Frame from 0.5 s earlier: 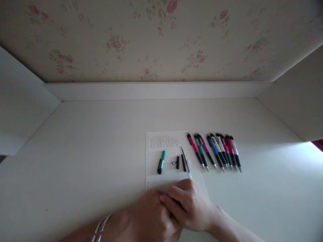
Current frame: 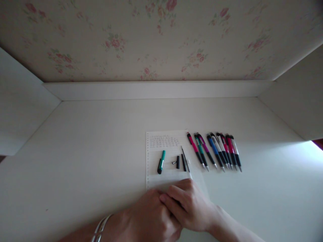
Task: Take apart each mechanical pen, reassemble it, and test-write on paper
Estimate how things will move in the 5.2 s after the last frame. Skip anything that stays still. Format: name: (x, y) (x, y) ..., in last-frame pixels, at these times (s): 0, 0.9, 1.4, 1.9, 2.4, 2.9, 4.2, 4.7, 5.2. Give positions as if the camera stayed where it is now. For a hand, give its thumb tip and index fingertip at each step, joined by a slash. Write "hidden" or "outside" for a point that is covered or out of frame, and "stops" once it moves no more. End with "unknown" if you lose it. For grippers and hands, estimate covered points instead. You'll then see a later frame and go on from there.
green pen barrel: (161, 162) (161, 162) (161, 162) (161, 162) (161, 162) (162, 160) (174, 179) stops
small white plastic click piece: (189, 162) (189, 162) (189, 162) (189, 162) hidden hidden (184, 174) (183, 175) hidden
left hand: (182, 218)/(175, 227) (182, 218)/(175, 227) (180, 221)/(176, 227) (181, 223)/(173, 224) (181, 206)/(170, 217) (166, 174)/(164, 175) (173, 183)/(178, 179) stops
right hand: (163, 197)/(172, 211) (163, 197)/(172, 211) (162, 195)/(171, 209) (179, 186)/(185, 204) (191, 155)/(194, 161) (193, 160)/(188, 156) (187, 176)/(185, 176) (186, 175)/(183, 177) (185, 180)/(186, 180)

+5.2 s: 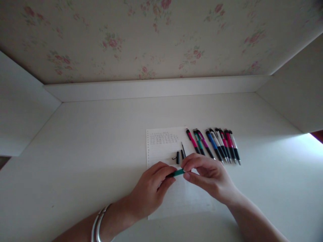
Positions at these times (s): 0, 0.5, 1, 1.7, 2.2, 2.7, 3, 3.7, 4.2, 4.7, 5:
thin ink refill: (184, 151) (184, 151) (184, 151) (186, 152) (187, 152) (201, 149) (197, 152) (189, 161) (187, 161) (185, 160) (182, 157)
right hand: (185, 173)/(185, 173) (188, 169)/(186, 169) (190, 158)/(186, 153) (191, 156)/(191, 159) (194, 156)/(191, 158) (198, 151)/(195, 153) (191, 158)/(187, 159) (189, 160)/(185, 167) (186, 160)/(181, 164) (194, 155)/(184, 150) (188, 157)/(183, 155)

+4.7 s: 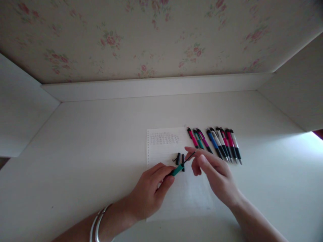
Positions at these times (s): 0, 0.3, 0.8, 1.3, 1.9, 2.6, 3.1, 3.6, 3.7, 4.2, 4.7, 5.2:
green pen barrel: (175, 172) (173, 170) (175, 173) (177, 175) (177, 175) (176, 175) (175, 175) (173, 178) (173, 179) (171, 176) hidden hidden
thin ink refill: (186, 161) (182, 157) (185, 159) (187, 160) (190, 161) (189, 161) (187, 163) (184, 166) (182, 168) (179, 169) (174, 168) (171, 167)
left hand: (174, 178)/(180, 173) (172, 177)/(176, 176) (174, 179)/(176, 179) (175, 181)/(178, 180) (175, 181)/(178, 180) (175, 181)/(178, 181) (175, 182)/(178, 180) (176, 183)/(178, 180) (176, 184)/(178, 179) (174, 180)/(181, 178) (173, 172)/(169, 186) (167, 171)/(167, 187)
right hand: (195, 155)/(184, 150) (188, 157)/(183, 155) (197, 150)/(195, 147) (201, 149)/(199, 144) (204, 147)/(203, 143) (204, 148)/(203, 144) (197, 152)/(197, 147) (192, 156)/(191, 152) (190, 158)/(189, 153) (187, 157)/(186, 155) (190, 157)/(188, 153) (172, 172)/(169, 173)

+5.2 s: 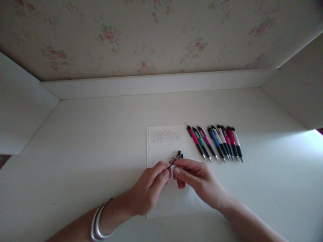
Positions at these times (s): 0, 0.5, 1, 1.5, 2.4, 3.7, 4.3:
black tapered pen tube: (182, 157) (182, 157) (182, 157) (182, 157) (182, 157) (186, 160) (178, 168)
left hand: (167, 169)/(167, 185) (172, 173)/(172, 185) (173, 174)/(168, 186) (173, 173)/(168, 186) (171, 172)/(166, 186) (173, 174)/(168, 186) (177, 182)/(170, 187)
right hand: (173, 170)/(169, 170) (175, 171)/(171, 163) (185, 160)/(184, 154) (185, 162)/(184, 156) (186, 154)/(184, 149) (192, 160)/(190, 156) (181, 169)/(182, 164)

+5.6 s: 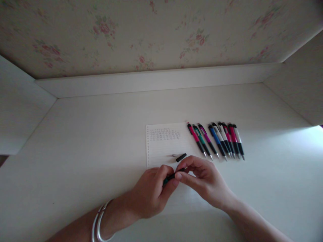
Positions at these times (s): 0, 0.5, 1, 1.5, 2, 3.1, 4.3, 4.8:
black tapered pen tube: (175, 175) (175, 176) (176, 171) (175, 176) (175, 178) (172, 168) hidden hidden
black rubber grip sleeve: (181, 157) (181, 157) (181, 157) (181, 157) (181, 157) (186, 150) (173, 174) (173, 171)
left hand: (178, 179)/(175, 180) (179, 183)/(177, 180) (174, 176)/(174, 186) (175, 179)/(175, 188) (181, 188)/(176, 183) (171, 173)/(174, 175) (179, 183)/(178, 171) (170, 174)/(179, 169)
right hand: (174, 174)/(176, 172) (176, 176)/(180, 178) (176, 179)/(170, 168) (176, 175)/(171, 174) (173, 181)/(179, 183) (190, 153)/(183, 149) (174, 177)/(168, 174) (179, 158)/(173, 156)

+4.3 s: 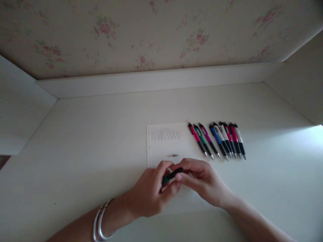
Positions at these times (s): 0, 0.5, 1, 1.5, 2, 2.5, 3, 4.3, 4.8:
black rubber grip sleeve: (175, 173) (174, 170) (174, 167) (174, 170) (174, 174) (174, 173) (173, 174) (168, 160) (175, 171)
metal pen tip cone: (175, 155) (175, 157) (186, 157) (183, 163) (181, 169) (182, 168) (180, 169) (172, 154) (181, 166)
left hand: (180, 182)/(179, 171) (171, 174)/(180, 169) (174, 172)/(174, 180) (176, 174)/(174, 181) (176, 178)/(177, 182) (176, 177)/(176, 182) (177, 177)/(177, 182) (169, 163)/(168, 174) (177, 174)/(179, 182)
right hand: (175, 177)/(169, 174) (180, 158)/(173, 156) (187, 158)/(186, 158) (185, 164)/(184, 164) (180, 170)/(184, 171) (180, 171)/(181, 167) (179, 171)/(177, 174) (185, 165)/(179, 167) (179, 169)/(173, 163)

